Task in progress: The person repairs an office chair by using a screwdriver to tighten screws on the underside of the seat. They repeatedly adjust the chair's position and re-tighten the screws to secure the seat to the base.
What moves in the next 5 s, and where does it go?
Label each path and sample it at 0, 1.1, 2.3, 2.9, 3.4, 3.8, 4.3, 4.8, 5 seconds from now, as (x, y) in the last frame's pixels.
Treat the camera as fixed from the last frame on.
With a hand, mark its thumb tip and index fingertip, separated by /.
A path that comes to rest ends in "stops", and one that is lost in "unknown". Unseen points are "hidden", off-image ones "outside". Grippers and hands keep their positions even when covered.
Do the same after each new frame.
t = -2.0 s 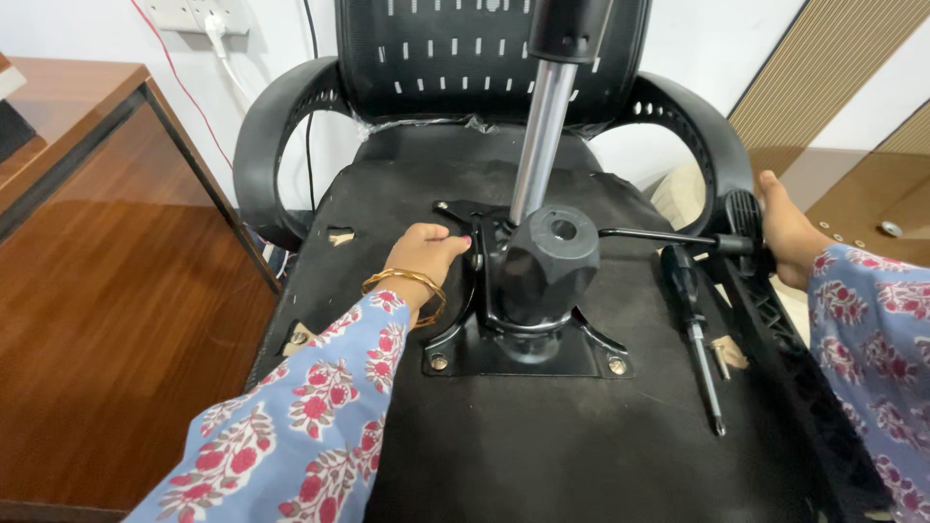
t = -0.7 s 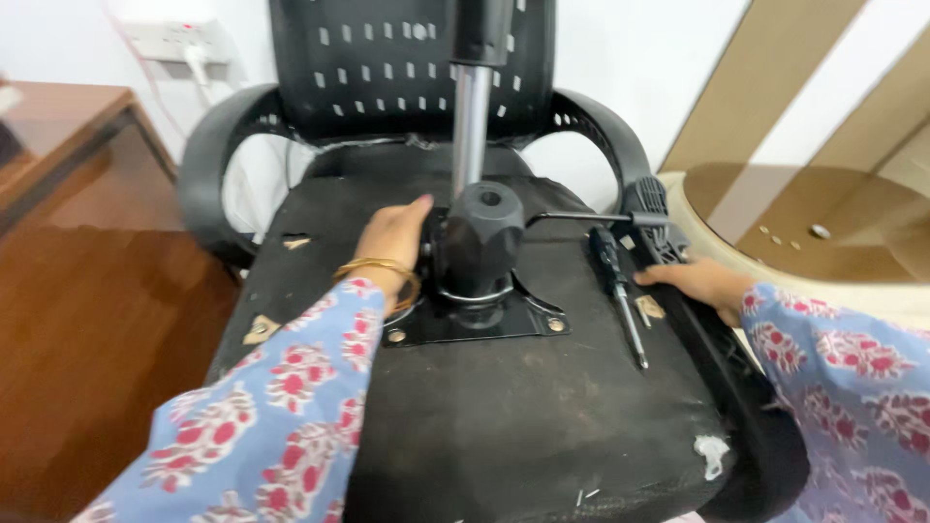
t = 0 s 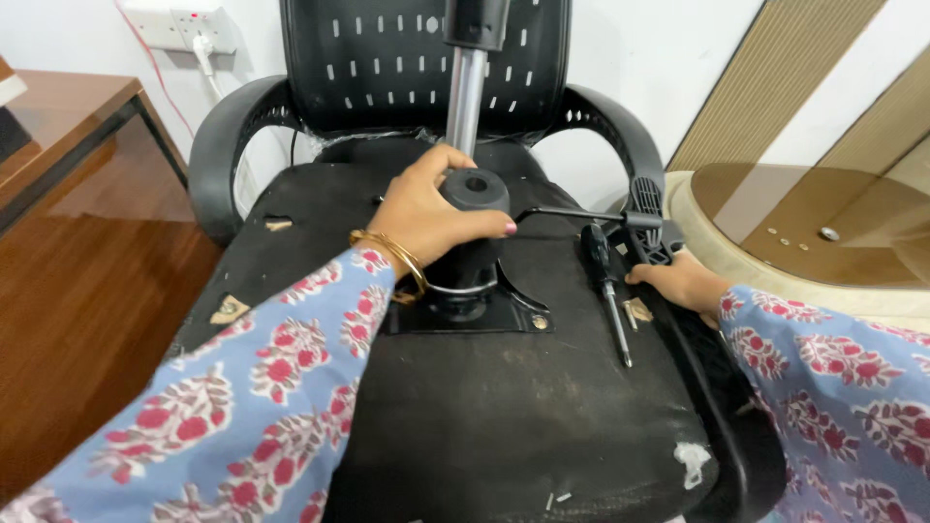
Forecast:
black-handled screwdriver: (606, 283) (606, 283) (606, 283) (606, 283) (606, 283) (606, 283) (606, 283) (566, 242) (569, 254)
silver screw: hidden hidden hidden hidden (641, 286) (654, 289) (606, 293) (555, 298) (545, 295)
left hand: (509, 226)/(474, 180) (516, 243)/(479, 206) (516, 247)/(471, 204) (516, 244)/(445, 197) (559, 300)/(545, 303) (584, 336)/(558, 325) (578, 324)/(553, 324) (562, 308)/(557, 318) (549, 300)/(551, 315)
right hand: (632, 274)/(648, 264) (612, 275)/(646, 270) (579, 253)/(586, 273) (554, 325)/(572, 330) (636, 305)/(628, 283) (631, 305)/(634, 302) (566, 287)/(566, 298) (560, 284)/(573, 263) (570, 284)/(590, 263)

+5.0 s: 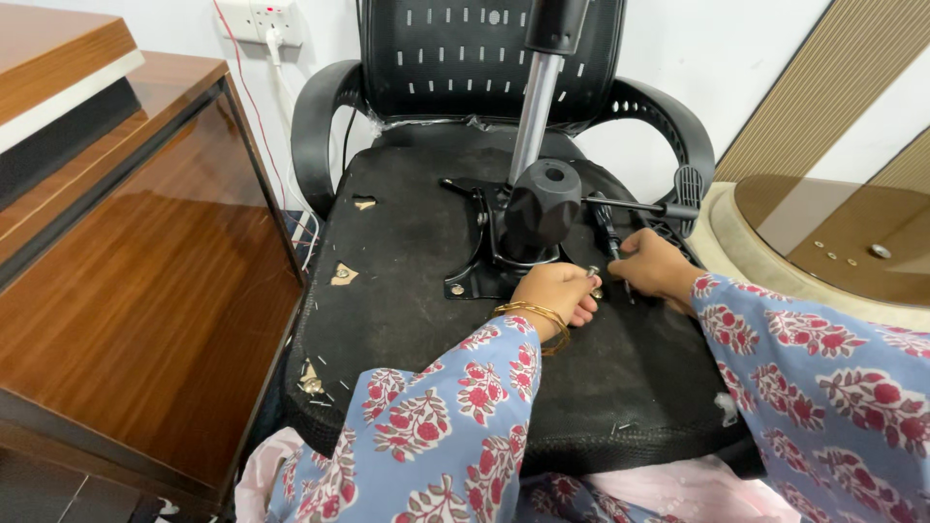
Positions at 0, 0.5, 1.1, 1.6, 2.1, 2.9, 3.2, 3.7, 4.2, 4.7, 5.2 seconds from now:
black-handled screwdriver: (612, 240) (637, 238) (644, 249) (709, 229) (441, 209) (264, 226) (429, 234) (594, 246) (531, 235) (329, 206) (321, 150)
silver screw: (593, 272) (582, 269) hidden hidden hidden (338, 260) (448, 259) hidden hidden hidden hidden
left hand: (597, 276)/(597, 290) (587, 272)/(591, 276) (588, 272)/(593, 274) (580, 263)/(594, 259) (490, 193)/(494, 197) (341, 271)/(342, 253) (451, 276)/(450, 253) (524, 298)/(534, 295) (500, 250)/(501, 242) (345, 227)/(360, 208) (347, 247)/(360, 216)
right hand: (612, 268)/(632, 250) (628, 243)/(642, 266) (635, 255)/(642, 285) (670, 228)/(653, 261) (485, 232)/(473, 251) (360, 210)/(370, 197) (485, 208)/(488, 195) (583, 227)/(583, 217) (532, 199)/(531, 215) (383, 185)/(399, 174) (376, 158)/(394, 127)

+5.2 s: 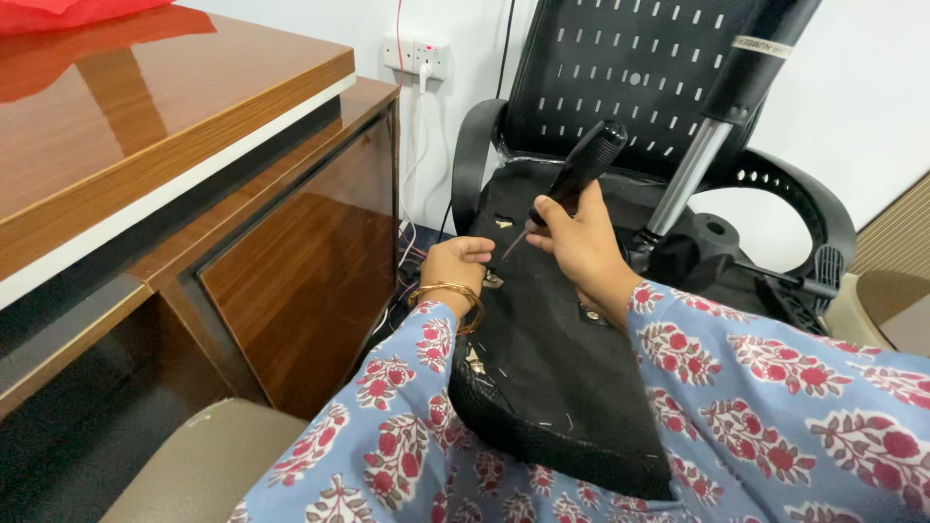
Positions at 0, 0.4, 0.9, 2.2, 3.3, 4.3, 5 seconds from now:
black-handled screwdriver: (555, 200) (538, 209) (533, 207) (535, 207) (550, 210) (546, 219) (551, 212)
left hand: (475, 271)/(490, 246) (476, 266)/(491, 251) (517, 267)/(512, 256) (537, 244)/(525, 237) (498, 300)/(493, 289) stops
right hand: (541, 202)/(557, 178) (522, 212)/(533, 196) (511, 211)/(516, 210) (535, 148)/(557, 154) (555, 165)/(537, 123) (564, 175)/(590, 165) (572, 181)/(577, 139)

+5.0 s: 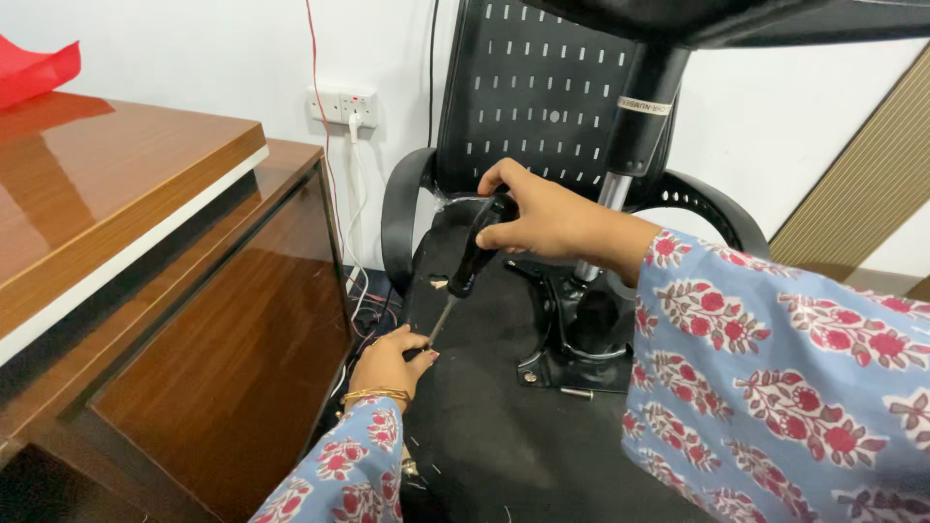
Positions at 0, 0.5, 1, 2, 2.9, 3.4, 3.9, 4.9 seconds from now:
right hand: (482, 242)/(484, 198) (477, 227)/(491, 203) (465, 229)/(475, 191) (472, 238)/(464, 208) (467, 243)/(493, 210) (475, 241)/(472, 194) (474, 235)/(467, 205) (483, 237)/(485, 206)

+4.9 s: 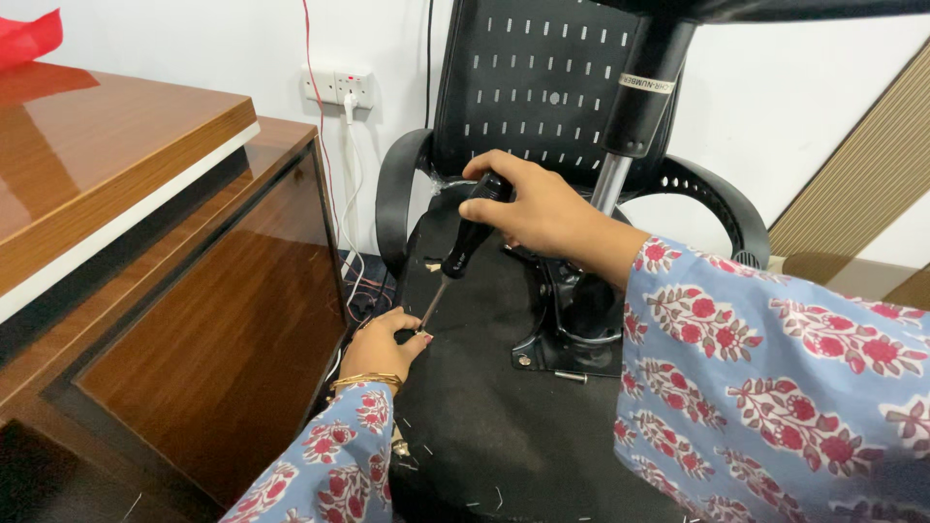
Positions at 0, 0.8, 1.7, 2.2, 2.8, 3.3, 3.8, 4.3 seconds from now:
black-handled screwdriver: (459, 257) (454, 256) (457, 255) (462, 257) (470, 261) (463, 259) (464, 260) (475, 272)
right hand: (481, 219)/(483, 189) (465, 214)/(472, 184) (464, 217)/(481, 193) (482, 221)/(491, 206) (484, 253)/(459, 220) (479, 247)/(483, 205) (473, 228)/(504, 192) (484, 230)/(522, 217)

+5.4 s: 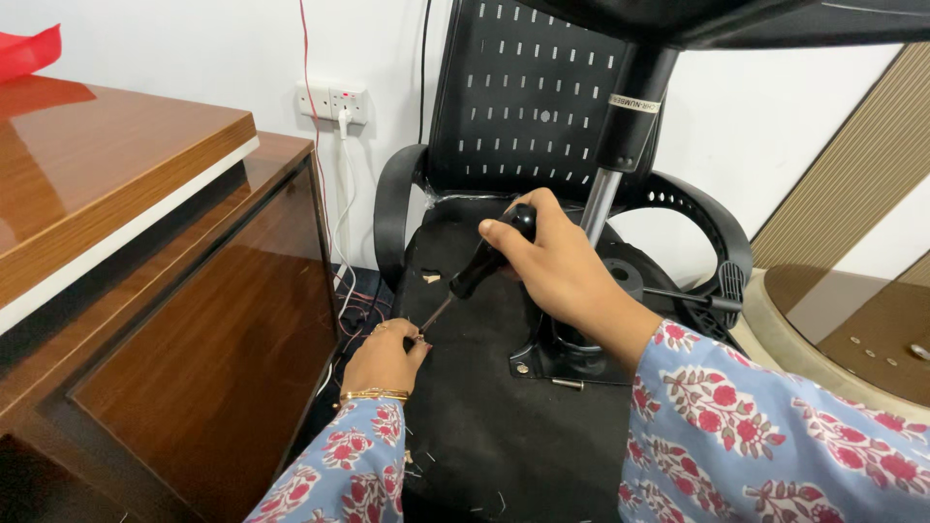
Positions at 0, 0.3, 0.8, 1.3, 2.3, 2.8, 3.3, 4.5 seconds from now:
black-handled screwdriver: (472, 275) (463, 279) (459, 275) (458, 272) (456, 267) (455, 269) (462, 269) (487, 361)
left hand: (426, 344)/(413, 334) (424, 346)/(412, 336) (425, 345)/(413, 336) (428, 345)/(416, 335) (430, 349)/(417, 334) (430, 351)/(416, 333) (426, 348)/(410, 349) (411, 317)/(384, 337)
right hand: (486, 227)/(513, 223) (469, 231)/(499, 227) (462, 225)/(493, 219) (459, 226)/(488, 220) (460, 231)/(472, 208) (474, 233)/(479, 203) (483, 235)/(478, 184) (495, 395)/(517, 368)

